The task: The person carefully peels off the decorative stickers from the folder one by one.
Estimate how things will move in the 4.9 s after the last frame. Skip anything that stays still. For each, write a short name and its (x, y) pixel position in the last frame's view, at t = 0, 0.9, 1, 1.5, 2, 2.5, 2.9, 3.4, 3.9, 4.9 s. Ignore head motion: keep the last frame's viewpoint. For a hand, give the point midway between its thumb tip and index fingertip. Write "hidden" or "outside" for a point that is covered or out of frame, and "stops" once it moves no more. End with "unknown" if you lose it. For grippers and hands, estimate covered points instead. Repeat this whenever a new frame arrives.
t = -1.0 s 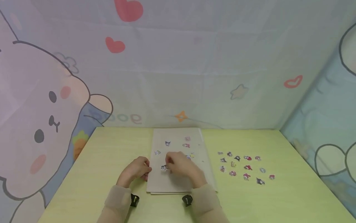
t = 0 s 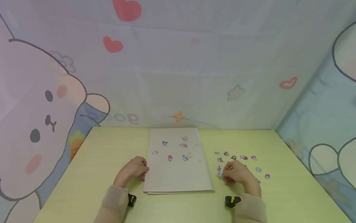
right hand: (225, 169) (225, 171) (225, 171) (226, 167) (207, 149) (195, 150) (193, 152) (193, 152) (192, 152) (195, 146)

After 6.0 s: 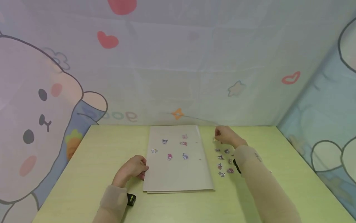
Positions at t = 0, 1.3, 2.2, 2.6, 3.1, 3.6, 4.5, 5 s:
right hand: (217, 135) (221, 136) (192, 143) (190, 148) (187, 149) (187, 150) (187, 152) (187, 153)

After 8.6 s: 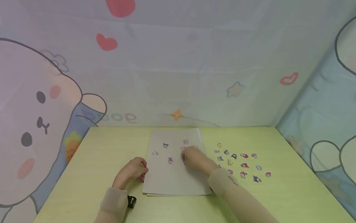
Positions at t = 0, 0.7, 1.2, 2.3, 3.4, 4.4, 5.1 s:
purple cartoon sticker: (185, 161) (185, 161) (186, 160) (230, 143) (230, 148) stops
right hand: (188, 156) (187, 154) (189, 151) (232, 139) (232, 140) (181, 148) (178, 157)

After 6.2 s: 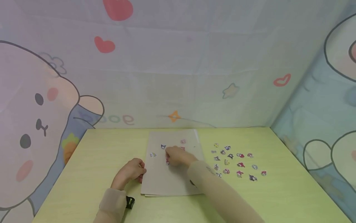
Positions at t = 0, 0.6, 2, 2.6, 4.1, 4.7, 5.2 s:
pink cartoon sticker: (168, 161) (183, 144) (237, 147) stops
right hand: (174, 155) (190, 140) (236, 142) (238, 142) (170, 140) (170, 143) (169, 144)

